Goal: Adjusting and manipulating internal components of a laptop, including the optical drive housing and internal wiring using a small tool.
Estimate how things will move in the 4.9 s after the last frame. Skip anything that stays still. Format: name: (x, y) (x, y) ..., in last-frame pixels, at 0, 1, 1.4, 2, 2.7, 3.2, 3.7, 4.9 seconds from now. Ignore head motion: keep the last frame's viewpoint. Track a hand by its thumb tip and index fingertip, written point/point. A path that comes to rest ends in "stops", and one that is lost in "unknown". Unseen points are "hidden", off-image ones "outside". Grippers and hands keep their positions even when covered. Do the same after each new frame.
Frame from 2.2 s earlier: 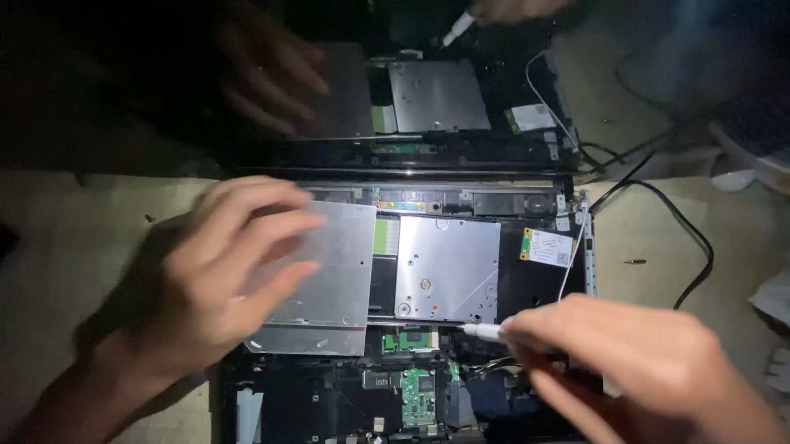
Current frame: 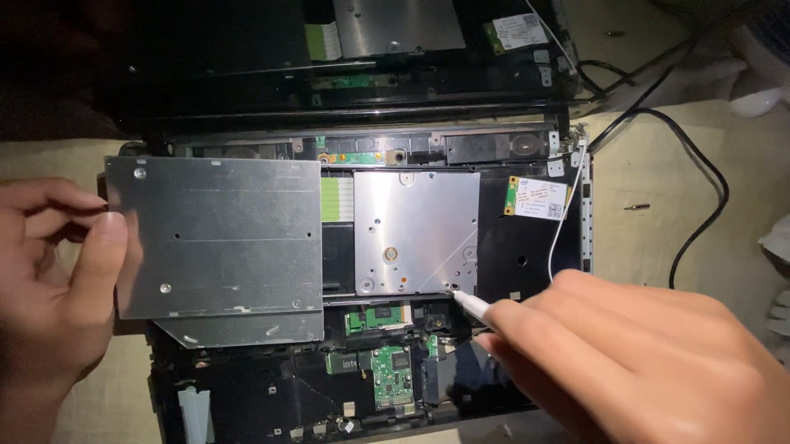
small white screwdriver: hidden (466, 291) (474, 280) (475, 288) (472, 288) (479, 279) (476, 290) (473, 291)

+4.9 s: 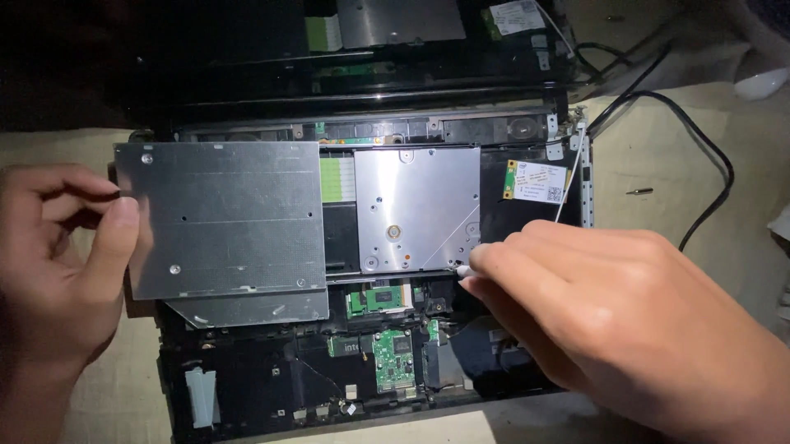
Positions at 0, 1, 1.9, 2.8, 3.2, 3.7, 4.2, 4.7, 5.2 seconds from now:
right hand: (479, 287)/(497, 286) (488, 268)/(519, 281) (482, 279)/(510, 286) (483, 276)/(530, 302) (484, 267)/(529, 289) (481, 273)/(540, 305) (483, 268)/(527, 291) (479, 271)/(537, 303) (479, 272)/(531, 300)

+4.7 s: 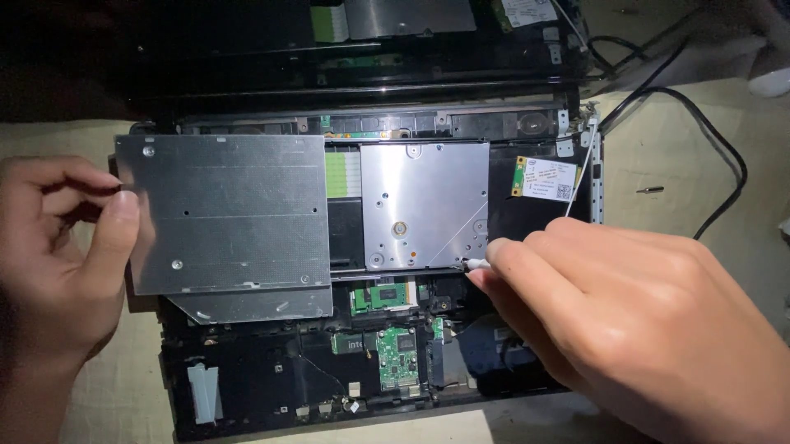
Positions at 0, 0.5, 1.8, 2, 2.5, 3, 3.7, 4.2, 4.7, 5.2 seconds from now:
silver optical drive: (300, 222) (301, 222) (297, 221) (298, 220) (301, 222) (304, 221) (303, 219) (305, 222) (320, 234) (311, 221)
small white screwdriver: (479, 264) (478, 263) (479, 259) (482, 261) (477, 264) (474, 260) (473, 258) (458, 258) (636, 175) (600, 141)
left hand: (122, 195)/(99, 181) (122, 194)/(100, 179) (123, 196)/(97, 180) (121, 194)/(97, 179) (122, 196)/(99, 179) (129, 195)/(120, 208) (128, 194)/(116, 202) (129, 195)/(89, 180) (140, 239)/(94, 164) (122, 236)/(153, 188)
right hand: (490, 270)/(548, 304) (489, 271)/(543, 301) (495, 261)/(557, 298) (493, 267)/(559, 305) (484, 270)/(548, 301) (507, 261)/(527, 281) (499, 260)/(529, 283) (464, 280)/(497, 277) (658, 163)/(629, 161) (564, 141)/(552, 160)

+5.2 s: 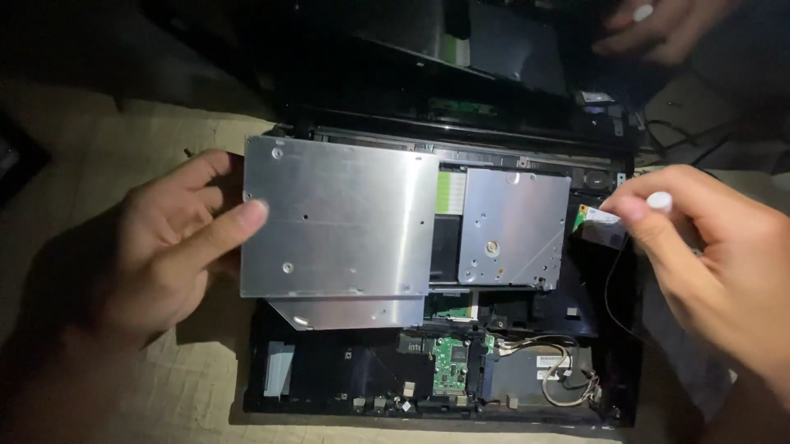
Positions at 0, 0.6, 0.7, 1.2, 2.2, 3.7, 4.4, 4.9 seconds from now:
silver optical drive: (401, 229) (383, 269) (383, 306) (373, 346) (370, 341) (377, 276) (378, 239) (397, 239)
small white screwdriver: (654, 203) (667, 373) (670, 380) (678, 394) (660, 386) (706, 331) (587, 252) (527, 303)
left hand: (259, 214)/(280, 180) (215, 171)/(212, 217) (223, 192)/(244, 190) (269, 226)/(321, 238) (280, 232)/(329, 241) (239, 190)/(269, 181) (233, 192)/(247, 169) (394, 252)/(393, 238)
right hand: (624, 199)/(609, 213) (599, 332)/(574, 279) (576, 387)/(561, 332) (620, 436)/outside (558, 416)/outside (534, 347)/(546, 333) (581, 272)/(585, 252) (489, 311)/(504, 302)

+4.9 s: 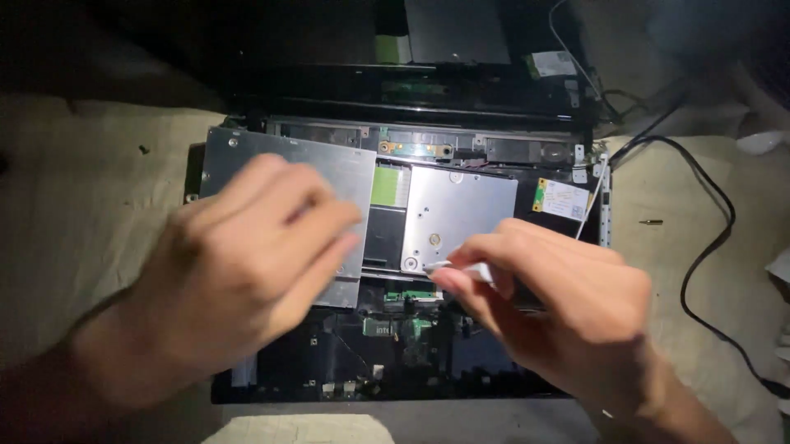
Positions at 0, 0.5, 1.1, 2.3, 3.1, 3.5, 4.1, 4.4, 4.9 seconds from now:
small white screwdriver: (475, 270) (446, 265) (455, 251) (425, 260) (417, 257) (413, 255) (412, 256) (426, 255) (449, 267)
left hand: (350, 232)/(347, 218) (411, 238)/(395, 224) (411, 237)/(392, 222) (408, 234)/(391, 222) stops
right hand: (438, 280)/(453, 271) (424, 271)/(443, 265) (430, 256)/(448, 252) (431, 272)/(441, 267) (417, 262)/(394, 238) (411, 270)/(411, 248) (420, 272)/(409, 244) (423, 268)/(415, 227) (434, 263)/(419, 247)

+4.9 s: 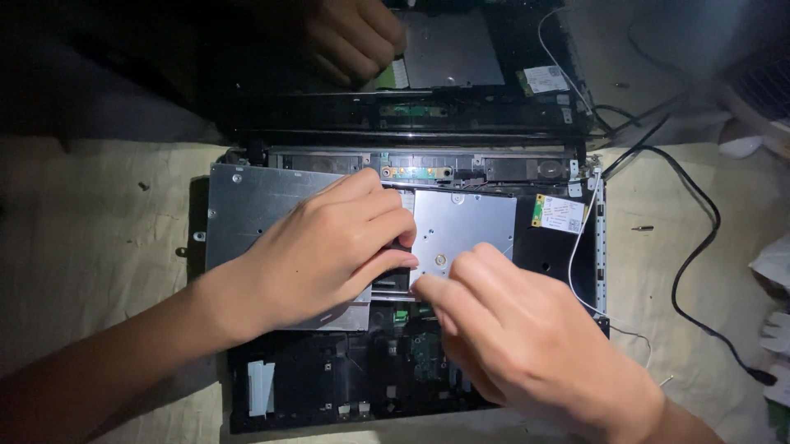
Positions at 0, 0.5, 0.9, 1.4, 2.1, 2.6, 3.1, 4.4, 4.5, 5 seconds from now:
small white screwdriver: (459, 301) (481, 311) (446, 285) (461, 273) hidden hidden hidden (532, 200) (512, 202) (487, 199)
right hand: (445, 298)/(428, 281) (459, 294)/(425, 278) (450, 296)/(424, 249) (462, 286)/(447, 261) (432, 291)/(437, 293) (438, 292)/(436, 288) (501, 256)/(504, 244) (524, 199)/(528, 192) (501, 201)/(510, 200) (500, 193)/(512, 197)

